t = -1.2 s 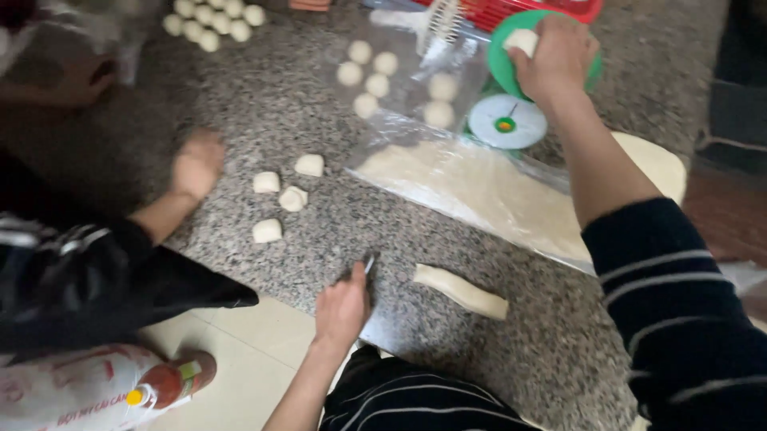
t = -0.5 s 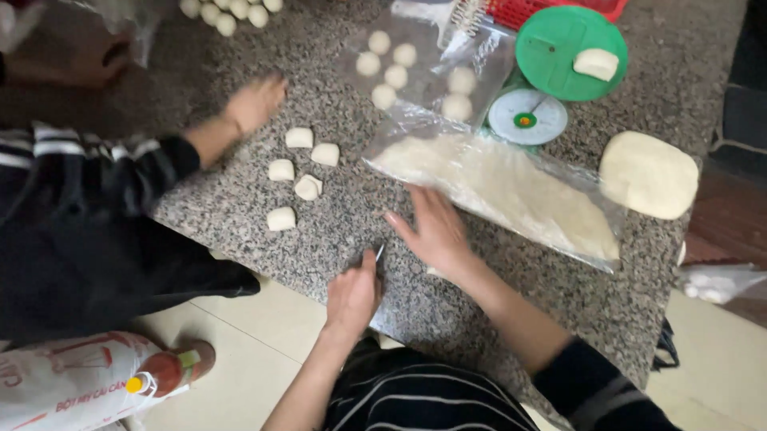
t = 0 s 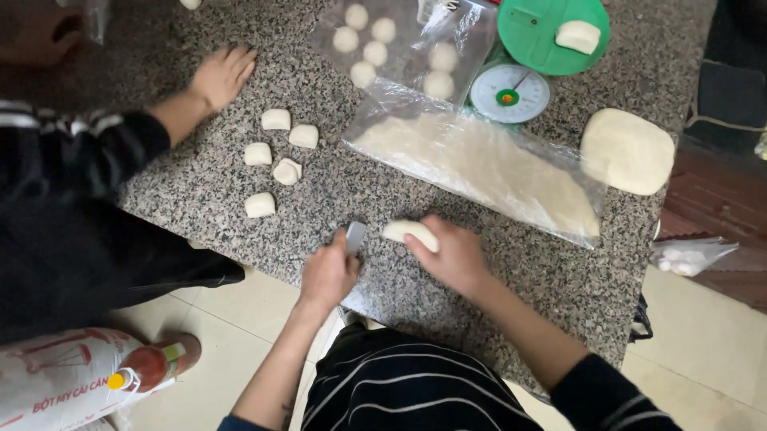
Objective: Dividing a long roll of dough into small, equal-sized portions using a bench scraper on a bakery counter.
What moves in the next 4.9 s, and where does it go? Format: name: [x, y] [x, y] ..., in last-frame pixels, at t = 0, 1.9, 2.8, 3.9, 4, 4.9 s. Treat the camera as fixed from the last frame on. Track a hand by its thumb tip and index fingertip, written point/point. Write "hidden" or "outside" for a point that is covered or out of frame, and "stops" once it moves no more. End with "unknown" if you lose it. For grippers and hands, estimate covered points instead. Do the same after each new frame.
white plastic bench scraper: [355, 237] [359, 246] [368, 238] [380, 233] [399, 225] [428, 230]
short dough strip: [413, 233] [429, 248] [429, 248] [409, 239] [419, 240] [430, 246]
small dough piece: [578, 36] [546, 24] [421, 178] [277, 119] stops
left hand: [356, 260]/[348, 242] [350, 270]/[349, 251] [350, 246]/[361, 240] [379, 259]/[370, 235] [392, 251]/[385, 224] [422, 254]/[422, 240]
right hand: [402, 247]/[417, 233] [535, 33]/[567, 5] [414, 179]/[415, 168] [408, 238]/[417, 221] [411, 248]/[422, 223] [420, 256]/[423, 240]

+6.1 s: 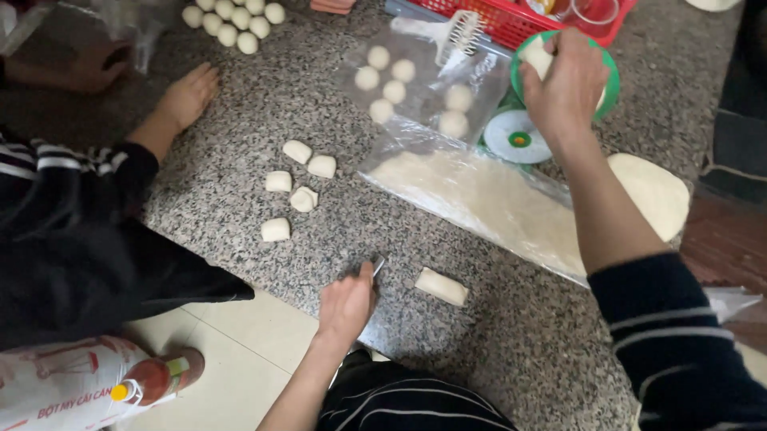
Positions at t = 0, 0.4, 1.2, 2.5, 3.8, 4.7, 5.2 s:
white plastic bench scraper: [378, 268] [378, 265] [376, 262] [361, 251] [390, 227] stops
short dough strip: [441, 286] [441, 286] [433, 267] hidden [451, 288] [451, 288] [439, 285]
small dough piece: [536, 57] [367, 71] [316, 158] hidden hidden hidden hidden
small dough piece: [598, 96] [299, 151] stops
left hand: [358, 290]/[366, 269] [356, 289]/[366, 267] [372, 290]/[367, 277] [364, 251]/[346, 228] [397, 222]/[370, 217] stops
right hand: [525, 62]/[551, 51] [370, 87]/[391, 44] [419, 275]/[427, 243] [401, 250]/[436, 228] [572, 102]/[590, 77] [591, 90]/[610, 75] [428, 301]/[446, 269]

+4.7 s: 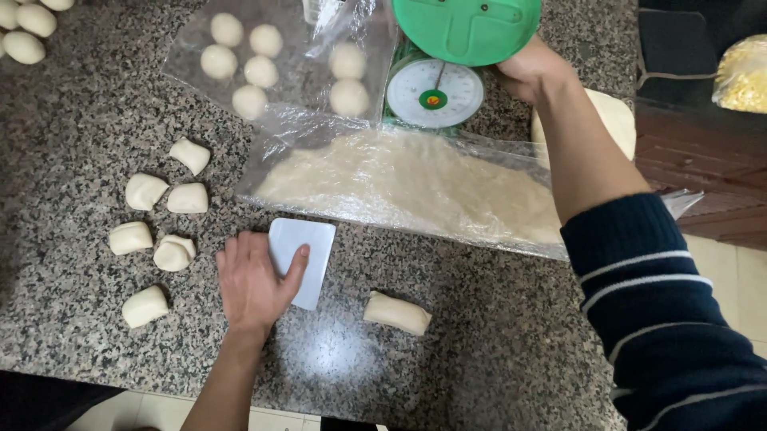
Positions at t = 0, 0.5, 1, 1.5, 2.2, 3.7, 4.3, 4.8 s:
white plastic bench scraper: [301, 259] [299, 265] [332, 289] [328, 289] [377, 302] [212, 296] [254, 131] [307, 61]
short dough strip: [397, 312] [382, 314] [365, 302] [364, 298] [384, 306] [295, 352] [298, 338] [298, 338]
clear plastic sheet: [407, 180] [407, 180] [407, 180] [407, 180] [407, 180] [407, 180] [425, 164] [437, 101]
left hand: [306, 251]/[270, 252] [302, 256]/[263, 254] [327, 317]/[324, 295] [327, 340]/[331, 302] [364, 346]/[374, 308] [236, 287]/[213, 297] [261, 133]/[248, 128] [317, 76]/[310, 61]
right hand: [500, 16]/outside [372, 346]/[385, 294] [356, 332]/[368, 284] [370, 328]/[373, 308] [372, 330]/[371, 305] [309, 357]/[296, 324] [562, 194]/[568, 197] [578, 101]/[586, 102]

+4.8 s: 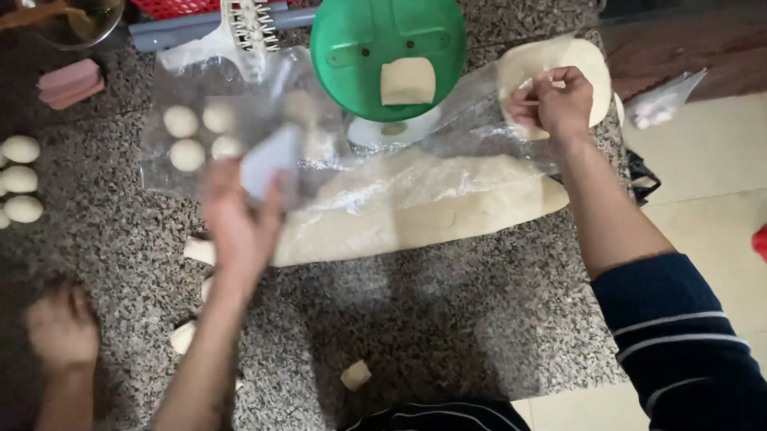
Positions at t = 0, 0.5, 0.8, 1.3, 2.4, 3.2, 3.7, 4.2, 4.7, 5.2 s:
white plastic bench scraper: [271, 165] [406, 183] [591, 183] [575, 187] hidden [535, 197] [500, 202] [467, 208] [434, 213] [398, 223]
long dough strip: hidden hidden hidden hidden [495, 226] [489, 245] [440, 240] [438, 240] [433, 259] [423, 256]
clear plastic sheet: [401, 150] [416, 154] stops
left hand: [285, 178]/[273, 161] [422, 185]/[401, 188] [565, 195]/[600, 165] [553, 199]/[580, 177] [485, 215]/[512, 198] [517, 208]/[530, 189] [416, 239]/[413, 238] [402, 246]/[422, 231] [420, 227]/[433, 206] [332, 248]/[351, 239]
right hand: [541, 77]/[549, 79] [571, 189]/[599, 176] [537, 208]/[580, 183] [547, 203]/[576, 198] [478, 224]/[518, 210] [480, 249]/[521, 235] [412, 241]/[443, 236] [416, 231]/[439, 242] [405, 266]/[439, 258] [346, 265]/[375, 246]

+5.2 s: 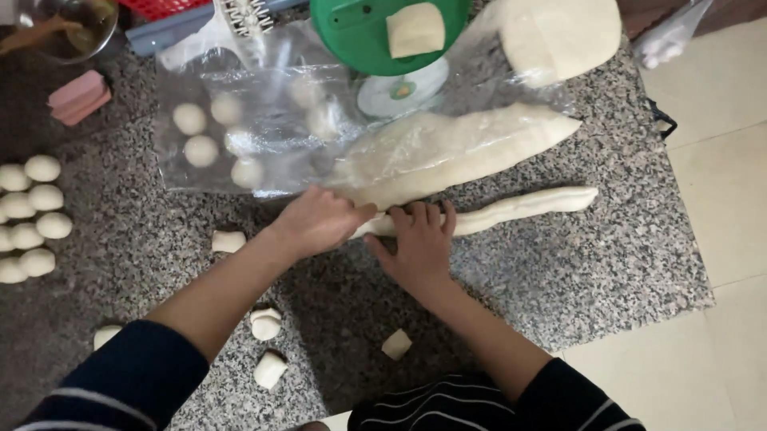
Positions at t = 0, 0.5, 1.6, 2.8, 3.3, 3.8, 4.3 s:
white plastic bench scraper: [414, 191] [381, 205] [289, 272] [263, 202] [273, 209] [283, 233] [288, 299]
long dough strip: [443, 223] [432, 234] [418, 247] [489, 295] stops
clear plastic sheet: [389, 126] [389, 126] [389, 126] [386, 112] [383, 106] [408, 115] [420, 186]
left hand: [352, 225]/[370, 215] [380, 216]/[381, 195] [316, 270]/[301, 258] [271, 174]/[257, 180] [271, 179]/[264, 189] [273, 211]/[266, 213] [283, 266]/[278, 272]
right hand: [368, 238]/[395, 216] [374, 267]/[392, 228] [439, 269]/[435, 223] [562, 74]/[582, 56] [557, 76]/[554, 81] [595, 96]/[586, 132] [524, 200]/[521, 173]

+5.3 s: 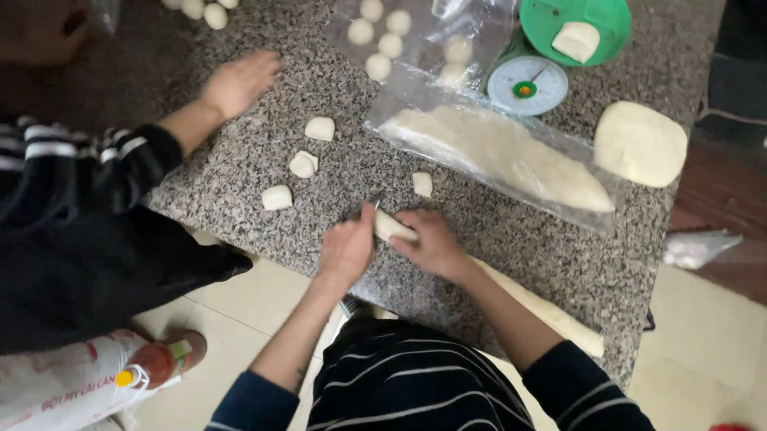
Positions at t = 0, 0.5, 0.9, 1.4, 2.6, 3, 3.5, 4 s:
white plastic bench scraper: [376, 207] [349, 200] [391, 227] [364, 254] [292, 263] [348, 272] [398, 227] [429, 209]
long dough strip: [485, 273] [481, 272] [487, 272] [497, 277] [497, 277] [401, 241] [499, 282] [510, 288]
small dough piece: [576, 42] [576, 42] [576, 42] [576, 42] [375, 146] [311, 245] stops
left hand: [371, 239]/[374, 215] [348, 236]/[351, 213] [378, 256]/[385, 240] [349, 274]/[355, 254] [303, 286]/[287, 272] [351, 291]/[341, 277] [395, 261]/[395, 236] [427, 239]/[427, 223]
right hand: [391, 247]/[396, 221] [385, 244]/[394, 224] [392, 244]/[394, 233] [371, 238]/[378, 207] [359, 156]/[370, 126] [390, 235]/[394, 213] [416, 252]/[416, 236] [419, 254]/[418, 235]

